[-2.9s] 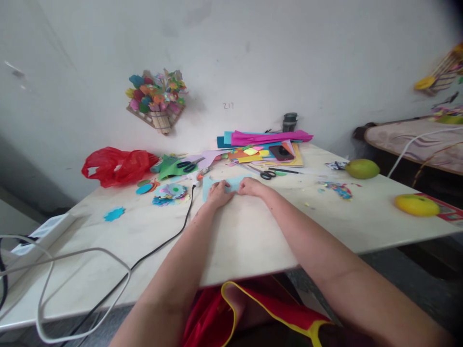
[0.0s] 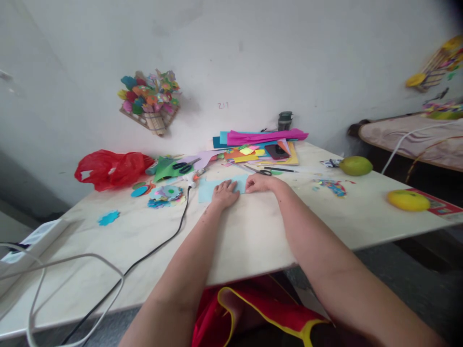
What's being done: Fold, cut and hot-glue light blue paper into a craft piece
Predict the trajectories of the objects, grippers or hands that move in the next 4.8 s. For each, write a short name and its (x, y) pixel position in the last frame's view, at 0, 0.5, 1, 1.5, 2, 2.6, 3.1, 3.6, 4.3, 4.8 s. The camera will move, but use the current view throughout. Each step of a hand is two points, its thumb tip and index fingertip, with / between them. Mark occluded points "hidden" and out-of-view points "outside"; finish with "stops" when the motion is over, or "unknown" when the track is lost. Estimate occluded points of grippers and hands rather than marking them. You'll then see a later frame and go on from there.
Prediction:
right hand: (247, 192)/(246, 192) (247, 192)/(248, 192) (247, 192)/(247, 192) (251, 190)/(250, 190) (250, 191)/(251, 190) (249, 191)/(256, 181) (250, 190)/(250, 174) (246, 191)/(248, 177) (244, 191)/(244, 178) (247, 187)/(243, 175)

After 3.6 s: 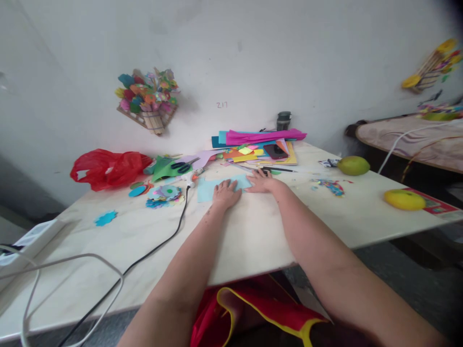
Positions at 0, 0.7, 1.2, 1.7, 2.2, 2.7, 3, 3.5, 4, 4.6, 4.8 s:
left hand: (241, 189)/(236, 181) (234, 189)/(233, 180) (225, 196)/(225, 192) (226, 197)/(225, 195) (225, 194)/(223, 195) (224, 193)/(223, 196) (226, 194)/(224, 195) (224, 193)/(223, 197) (225, 193)/(224, 184) stops
right hand: (245, 191)/(246, 176) (243, 190)/(243, 178) (246, 187)/(242, 175) (234, 193)/(233, 192) (231, 192)/(234, 193) (229, 191)/(235, 191) (229, 191)/(234, 191) (229, 191)/(234, 192) (231, 189)/(230, 180) (244, 182)/(242, 175) (240, 181)/(237, 172)

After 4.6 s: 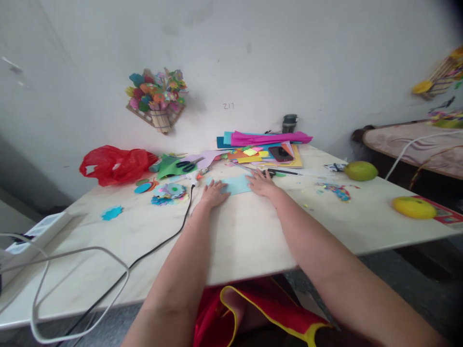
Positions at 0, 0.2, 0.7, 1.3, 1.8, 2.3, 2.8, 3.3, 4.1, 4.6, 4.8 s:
left hand: (230, 194)/(227, 186) (230, 194)/(228, 186) (216, 184)/(216, 179) (217, 198)/(215, 196) (217, 198)/(215, 196) (219, 198)/(218, 192) (216, 195)/(219, 194) (217, 195)/(218, 197) (214, 196)/(212, 198) (212, 195)/(209, 194) (208, 195)/(208, 191)
right hand: (248, 183)/(246, 176) (244, 182)/(242, 173) (228, 195)/(224, 186) (226, 196)/(223, 194) (223, 194)/(224, 195) (223, 193)/(225, 194) (224, 192)/(225, 194) (223, 194)/(224, 195) (222, 194)/(225, 195) (223, 194)/(222, 183) (223, 193)/(220, 181)

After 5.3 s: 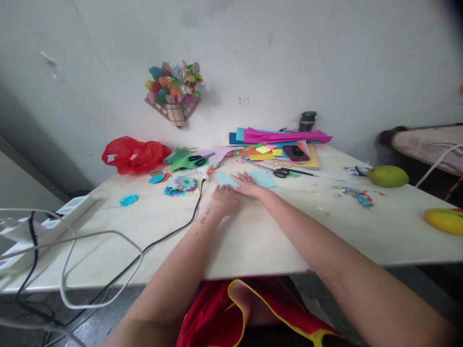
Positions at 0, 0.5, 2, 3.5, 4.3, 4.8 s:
left hand: (237, 199)/(234, 191) (223, 191)/(223, 188) (226, 191)/(219, 179) (226, 193)/(229, 187) (226, 189)/(228, 188) (224, 189)/(228, 189)
right hand: (233, 189)/(231, 175) (233, 190)/(230, 177) (232, 189)/(230, 177) (234, 185)/(233, 176) (233, 187)/(231, 189) (237, 186)/(235, 188)

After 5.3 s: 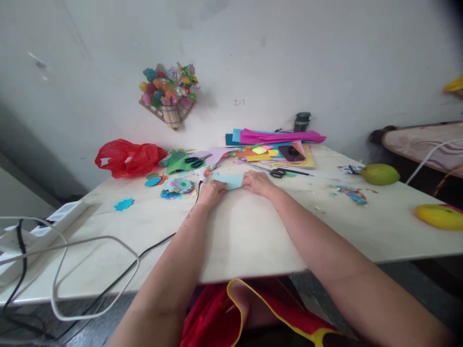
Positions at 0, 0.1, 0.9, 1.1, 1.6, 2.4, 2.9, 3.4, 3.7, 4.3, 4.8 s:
left hand: (224, 190)/(228, 191) (225, 191)/(228, 190) (231, 191)/(232, 189) (231, 191)/(232, 190) (230, 191)/(232, 190) (230, 190)/(229, 191) (230, 189)/(228, 191) (230, 188)/(230, 182) (234, 182)/(234, 178) (237, 179)/(237, 177) (234, 177)/(234, 177)
right hand: (244, 186)/(241, 187) (247, 186)/(245, 187) (243, 189)/(242, 190) (242, 189)/(240, 189) (240, 190)/(239, 190) (239, 189)/(242, 191) (235, 189)/(241, 191) (235, 190)/(241, 189) (235, 190)/(241, 189) (237, 191)/(242, 190) (245, 191)/(247, 191)

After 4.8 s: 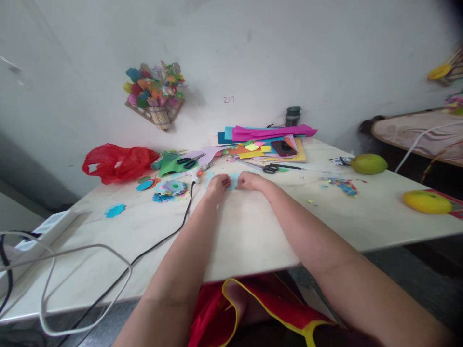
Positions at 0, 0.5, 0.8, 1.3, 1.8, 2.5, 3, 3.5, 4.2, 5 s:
left hand: (227, 176)/(227, 176) (232, 185)/(235, 183) (236, 187)/(235, 187) (235, 187)/(233, 188) (238, 186)/(233, 188) (237, 187)/(239, 179) (242, 186)/(241, 178) (246, 185)/(241, 178) (246, 185)/(243, 177) (250, 184)/(242, 177)
right hand: (238, 189)/(241, 190) (241, 189)/(242, 188) (241, 188)/(243, 188) (246, 189)/(244, 189) (246, 187)/(247, 188) (246, 188)/(248, 187) (248, 187)/(249, 187) (252, 188)/(254, 187) (254, 186)/(256, 187) (257, 186)/(258, 185)

